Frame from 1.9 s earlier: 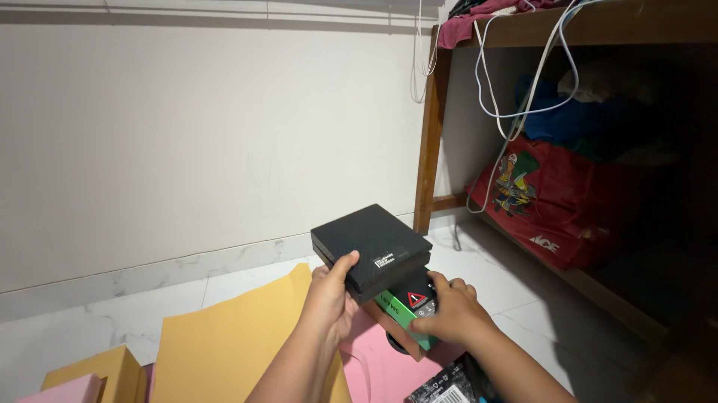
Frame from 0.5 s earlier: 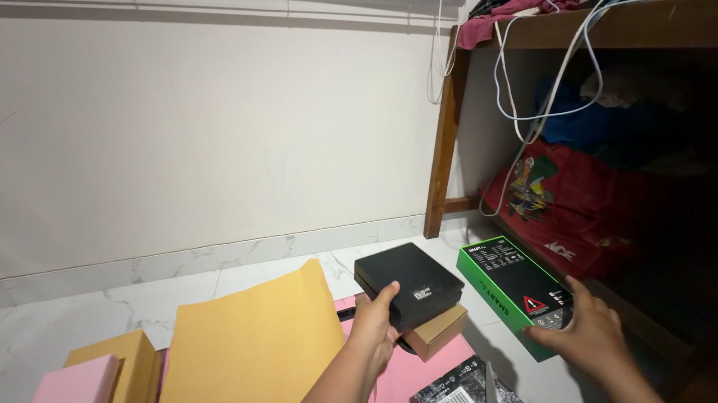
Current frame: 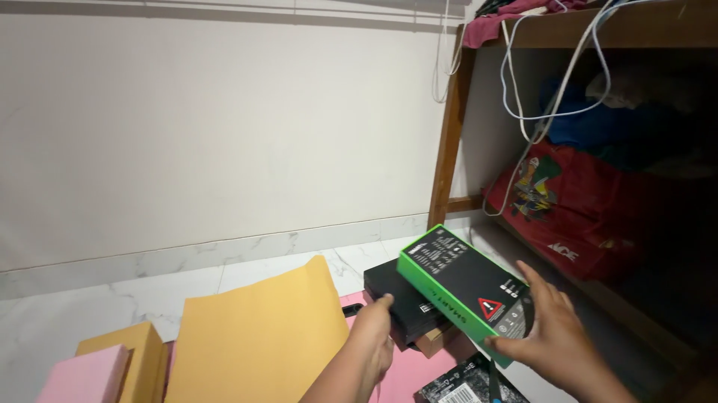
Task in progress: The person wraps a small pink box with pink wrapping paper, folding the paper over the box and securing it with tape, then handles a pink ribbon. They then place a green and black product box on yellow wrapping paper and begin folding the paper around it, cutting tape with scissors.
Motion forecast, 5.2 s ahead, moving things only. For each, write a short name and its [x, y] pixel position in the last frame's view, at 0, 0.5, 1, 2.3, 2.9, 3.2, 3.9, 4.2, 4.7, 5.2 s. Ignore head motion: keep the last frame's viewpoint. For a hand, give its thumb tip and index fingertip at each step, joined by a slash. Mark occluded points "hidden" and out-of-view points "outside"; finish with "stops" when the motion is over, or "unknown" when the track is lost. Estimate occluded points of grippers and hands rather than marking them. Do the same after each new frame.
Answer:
green and black product box: [464, 289] outside outside outside outside outside outside outside outside outside
black patterned box with barcode: [466, 386] [466, 386] [466, 386] outside outside outside outside stops
left hand: [387, 293]/[389, 302] [200, 395]/[208, 372] outside outside/[218, 402] outside/[207, 394] outside outside outside outside outside
right hand: [489, 342]/[523, 259] outside/[316, 352] outside outside outside/[459, 363] outside/[470, 368] outside/[402, 379] outside outside outside

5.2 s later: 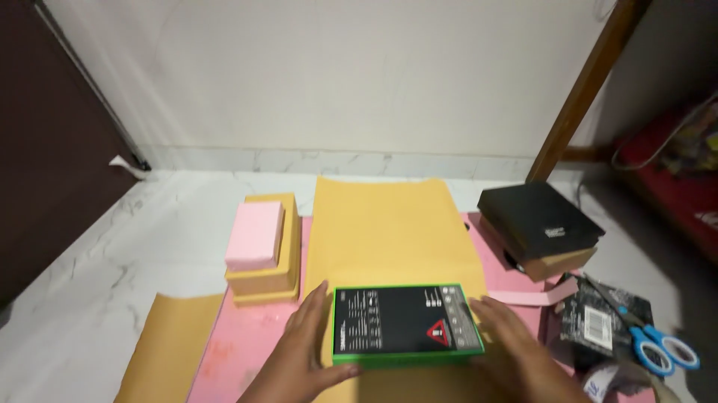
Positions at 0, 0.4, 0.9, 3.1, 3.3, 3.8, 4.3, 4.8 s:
left hand: [358, 369]/[325, 278] [353, 358]/[337, 285] [366, 368]/[349, 279] [362, 354]/[343, 278] [366, 359]/[344, 268] [373, 362]/[365, 281] [372, 360]/[365, 282] [371, 362]/[364, 286]
right hand: [475, 361]/[469, 304] [511, 343]/[498, 328] [477, 348]/[475, 303] [460, 378]/[458, 373] outside/[444, 397] outside/[438, 398] outside outside/[420, 386]

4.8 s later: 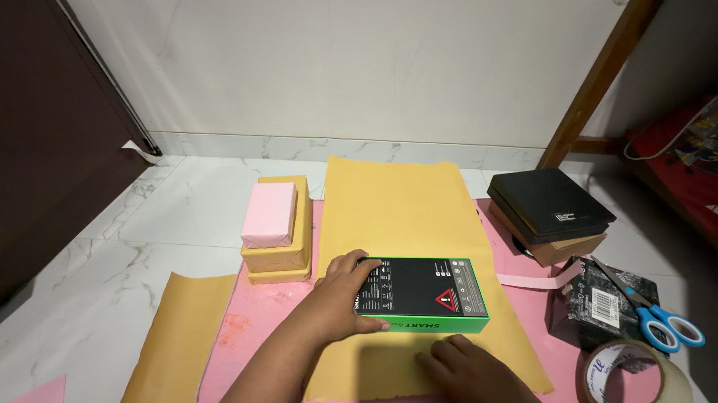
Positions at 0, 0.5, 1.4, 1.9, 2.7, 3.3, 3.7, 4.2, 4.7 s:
green and black product box: [421, 291] [421, 289] [414, 286] [408, 276] [410, 276] [420, 274] stops
left hand: [384, 334]/[377, 264] [385, 331]/[381, 264] [319, 330]/[313, 324] [318, 330]/[316, 319] [310, 326]/[320, 324] [409, 316]/[401, 285] [410, 316]/[410, 291] [409, 314]/[403, 288] [405, 312]/[393, 289]
right hand: [443, 383]/[429, 360] [435, 382]/[454, 374] [441, 320]/[437, 306] [434, 308]/[438, 295] [438, 300]/[439, 288] [435, 305]/[432, 291] [465, 311]/[460, 298] [512, 309]/[505, 301] [493, 304]/[497, 303]

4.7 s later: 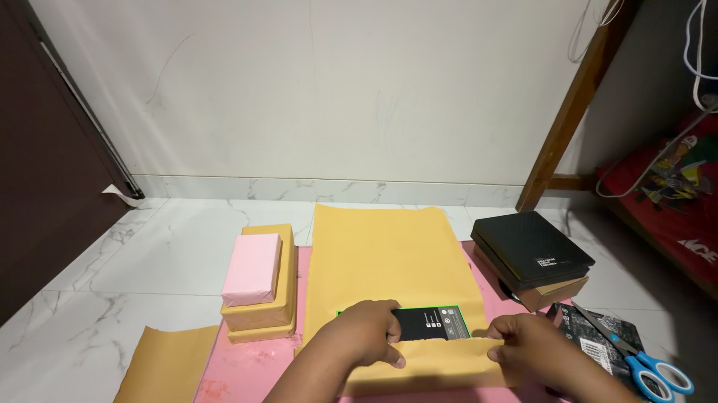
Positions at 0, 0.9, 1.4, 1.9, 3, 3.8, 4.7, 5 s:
green and black product box: [415, 324] [404, 327] [401, 325] [403, 327] [391, 327] [389, 329] [406, 333] [419, 367]
large yellow wrapping paper sheet: [390, 280] [392, 282] [392, 285] [392, 284] [393, 287] [389, 287] [395, 290] [405, 294]
left hand: [396, 370]/[382, 344] [399, 357]/[377, 346] [401, 350]/[391, 342] [402, 350]/[393, 342] [321, 355]/[311, 343] [364, 363]/[356, 344] [422, 395]/[413, 386] outside/[531, 402]
right hand: [488, 355]/[492, 353] [418, 330]/[413, 298] [412, 327]/[412, 304] [416, 352]/[422, 333] [416, 348]/[420, 324] [414, 349]/[417, 324] [580, 322]/[568, 298] [621, 368]/[610, 342]

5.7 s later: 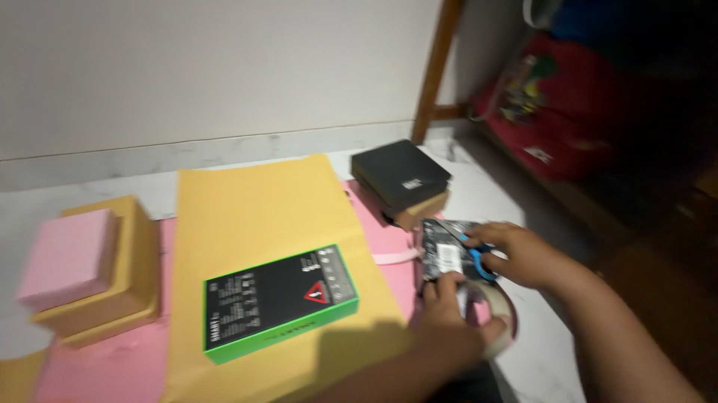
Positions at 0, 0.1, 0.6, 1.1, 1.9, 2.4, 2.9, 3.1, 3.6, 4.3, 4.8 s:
black patterned box with barcode: [451, 255] [451, 255] [451, 255] [451, 255] [446, 251] [467, 245] stops
blue-handled scissors: [475, 251] [474, 254] [480, 260] [479, 258] [480, 255] [481, 236] stops
roll of clear tape: [486, 317] [487, 323] [494, 331] [491, 329] [501, 310] [516, 238] [465, 262] [461, 267] [467, 292] [442, 319] [444, 326]
left hand: [502, 326]/[458, 280] [499, 328]/[483, 285] [493, 300]/[471, 302] [490, 284]/[488, 293] [472, 252]/[474, 285] [467, 185]/[488, 210] [457, 237]/[463, 227] [460, 250]/[465, 234] [465, 278]/[468, 242] [445, 296]/[444, 253] [449, 306]/[451, 255]
right hand: [486, 264]/[469, 245] [485, 271]/[463, 246] [481, 273]/[461, 249] [479, 270]/[460, 247] [473, 271]/[457, 254] [456, 269]/[450, 260] [492, 218]/[463, 220] [473, 228]/[466, 227] [476, 246]/[472, 247] [461, 262]/[456, 267] [461, 264]/[456, 269]

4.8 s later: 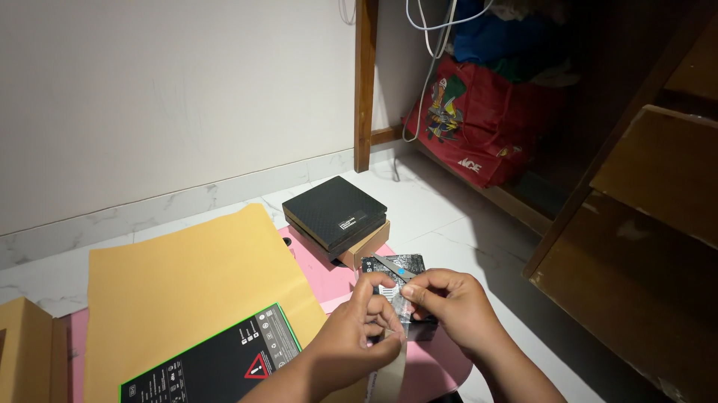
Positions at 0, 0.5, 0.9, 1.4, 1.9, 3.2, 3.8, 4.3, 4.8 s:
blue-handled scissors: [403, 273] [403, 273] [403, 273] [403, 273] [423, 287] [455, 349] [455, 349] [456, 344] [459, 296]
left hand: [400, 341]/[395, 287] [397, 344]/[408, 288] [394, 353]/[417, 294] [390, 353]/[415, 284] [388, 348]/[404, 272] [391, 326]/[395, 255] [396, 336]/[397, 256] [393, 337]/[399, 255] [390, 337]/[379, 246]
right hand: [409, 292]/[406, 297] [411, 290]/[407, 293] [419, 290]/[411, 287] [433, 285]/[434, 273] [444, 308]/[454, 302] [481, 383]/[482, 369] [470, 378]/[475, 361] [469, 361]/[479, 350] [457, 316]/[480, 309]

